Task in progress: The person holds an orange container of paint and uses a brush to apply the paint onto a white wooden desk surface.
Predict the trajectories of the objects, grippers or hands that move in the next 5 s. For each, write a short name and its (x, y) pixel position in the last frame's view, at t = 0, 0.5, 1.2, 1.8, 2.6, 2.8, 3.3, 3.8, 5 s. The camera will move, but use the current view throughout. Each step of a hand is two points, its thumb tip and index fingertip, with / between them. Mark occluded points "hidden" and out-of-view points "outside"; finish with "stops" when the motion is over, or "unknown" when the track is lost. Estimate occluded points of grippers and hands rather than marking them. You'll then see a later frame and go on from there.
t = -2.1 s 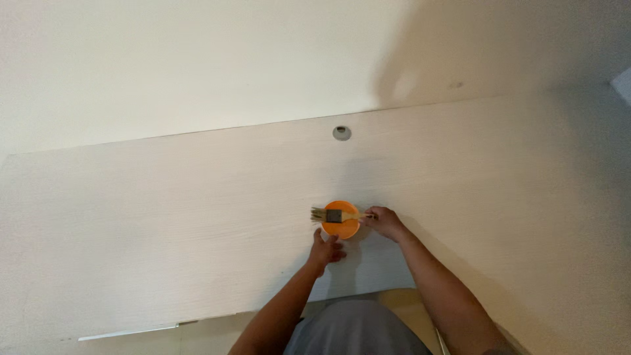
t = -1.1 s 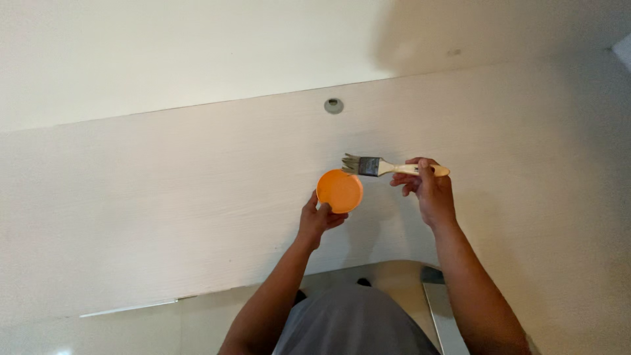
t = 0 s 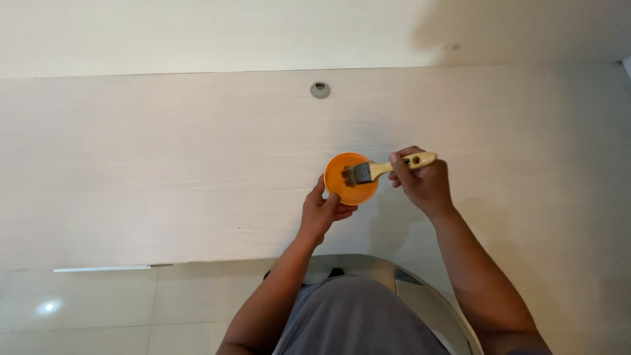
orange plastic container: (351, 178) (349, 171) (327, 165) (256, 199) (249, 214) (245, 217) (240, 215) (252, 202) (284, 204)
wooden-handled paintbrush: (385, 168) (395, 160) (412, 156) (379, 195) (320, 212) (334, 204) (393, 181) (333, 193) (400, 195)
left hand: (334, 193)/(328, 171) (336, 185)/(327, 168) (313, 184)/(307, 165) (248, 219)/(242, 202) (241, 239)/(229, 218) (237, 242)/(231, 222) (231, 239)/(224, 219) (242, 227)/(234, 205) (268, 223)/(265, 201)
right hand: (392, 154)/(390, 161) (413, 147)/(406, 154) (445, 154)/(431, 158) (389, 191)/(386, 191) (324, 216)/(323, 211) (341, 202)/(338, 201) (389, 187)/(393, 183) (339, 195)/(338, 192) (407, 199)/(406, 197)

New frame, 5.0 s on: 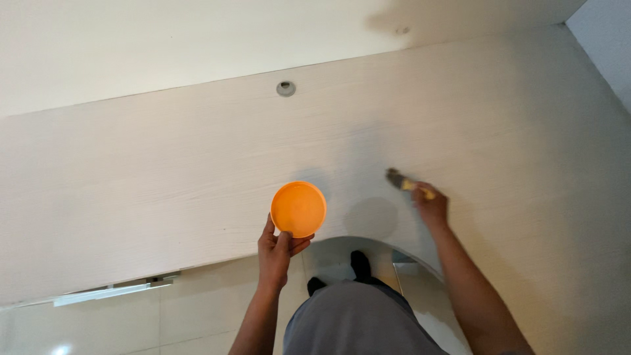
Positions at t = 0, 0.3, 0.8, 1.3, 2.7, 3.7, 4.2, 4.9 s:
orange plastic container: (299, 209) (296, 207) (305, 209) (310, 214) (337, 218) (342, 221) (337, 219) (345, 216)
wooden-handled paintbrush: (408, 184) (426, 184) (379, 191) (417, 182) (377, 206) (372, 216) (450, 210) (378, 217)
left hand: (286, 230)/(279, 209) (283, 227)/(278, 204) (291, 230)/(288, 207) (296, 236)/(290, 212) (323, 236)/(319, 213) (327, 239)/(322, 217) (323, 239)/(319, 215) (329, 235)/(325, 211)
right hand: (416, 187)/(414, 185) (421, 190)/(427, 183) (386, 193)/(383, 191) (413, 188)/(417, 183) (380, 210)/(381, 205) (374, 223)/(374, 216) (452, 214)/(451, 210) (380, 224)/(381, 219)

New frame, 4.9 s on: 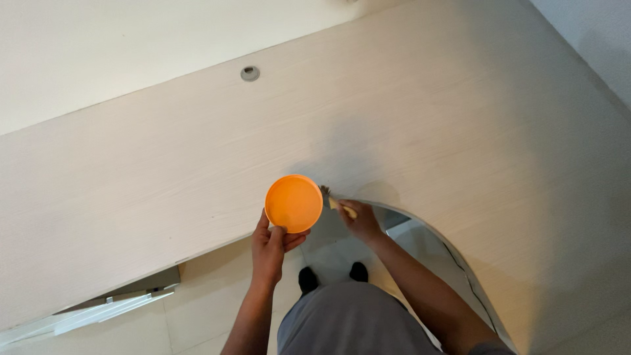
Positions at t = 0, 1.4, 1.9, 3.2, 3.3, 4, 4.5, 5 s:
orange plastic container: (294, 204) (281, 207) (270, 210) (259, 214) (258, 212) (251, 212) stops
wooden-handled paintbrush: (336, 202) (351, 187) (389, 172) (358, 168) (344, 171) (321, 178) (347, 171) (288, 186)
left hand: (279, 225)/(274, 202) (268, 230)/(264, 206) (256, 231)/(251, 210) (247, 237)/(244, 216) (247, 237)/(243, 216) (239, 237)/(232, 214) stops
right hand: (338, 209)/(340, 204) (355, 192)/(356, 188) (390, 175)/(394, 171) (357, 174)/(361, 168) (343, 179)/(347, 172) (324, 181)/(325, 177) (346, 173)/(350, 169) (292, 192)/(292, 184)

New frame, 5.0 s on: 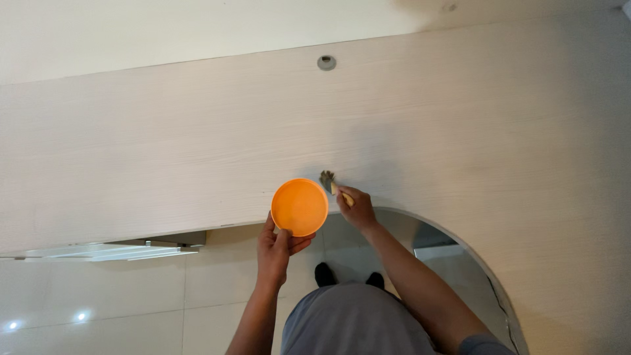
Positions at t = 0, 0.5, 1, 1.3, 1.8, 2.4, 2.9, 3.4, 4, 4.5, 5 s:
orange plastic container: (300, 207) (287, 209) (283, 214) (277, 218) (280, 217) (280, 210) (276, 206) (275, 204) stops
wooden-handled paintbrush: (336, 188) (386, 181) (351, 188) (336, 191) (371, 187) (322, 187) (389, 177) (327, 188) (380, 184) (326, 194) (380, 191)
left hand: (285, 228)/(281, 206) (273, 229)/(272, 210) (269, 236)/(272, 221) (265, 240)/(267, 223) (265, 240)/(266, 220) (264, 232)/(259, 208) (261, 229)/(253, 205) (258, 225)/(256, 204) stops
right hand: (339, 194)/(340, 187) (388, 185)/(390, 182) (350, 195)/(352, 189) (339, 198)/(339, 191) (370, 192)/(373, 187) (326, 192)/(326, 186) (389, 181)/(392, 177) (329, 195)/(330, 188) (381, 186)/(385, 183) (328, 201)/(329, 196) (385, 193)/(387, 192)

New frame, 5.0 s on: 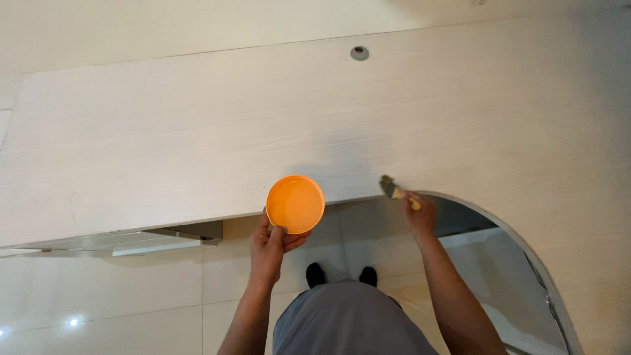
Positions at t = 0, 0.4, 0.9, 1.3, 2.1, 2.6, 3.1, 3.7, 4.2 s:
wooden-handled paintbrush: (398, 192) (370, 199) (375, 195) (419, 190) (384, 189) (382, 185) (367, 187) (370, 188) (346, 196)
right hand: (404, 194)/(406, 193) (370, 208)/(372, 202) (381, 197)/(381, 195) (418, 192)/(423, 188) (391, 191)/(391, 190) (379, 194)/(383, 187) (371, 190)/(370, 188) (368, 197)/(371, 190) (350, 201)/(351, 196)

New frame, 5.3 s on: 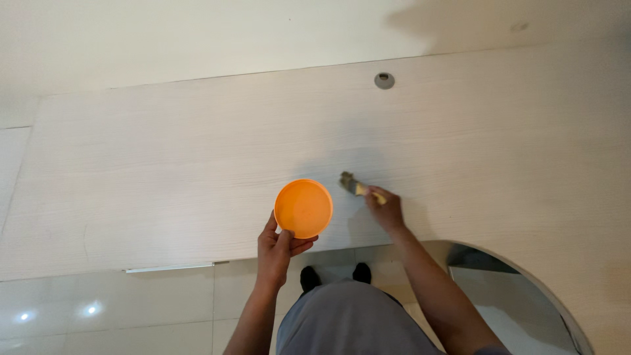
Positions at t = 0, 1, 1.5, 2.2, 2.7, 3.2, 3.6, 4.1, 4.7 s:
wooden-handled paintbrush: (362, 188) (350, 182) (411, 169) (357, 171) (386, 163) (354, 173) (409, 163) (342, 167) (398, 159)
right hand: (367, 193)/(367, 188) (357, 182)/(354, 182) (409, 173)/(412, 170) (363, 172)/(361, 172) (383, 166)/(385, 161) (361, 171)/(357, 172) (415, 161)/(411, 163) (342, 172)/(343, 165) (400, 160)/(401, 159)

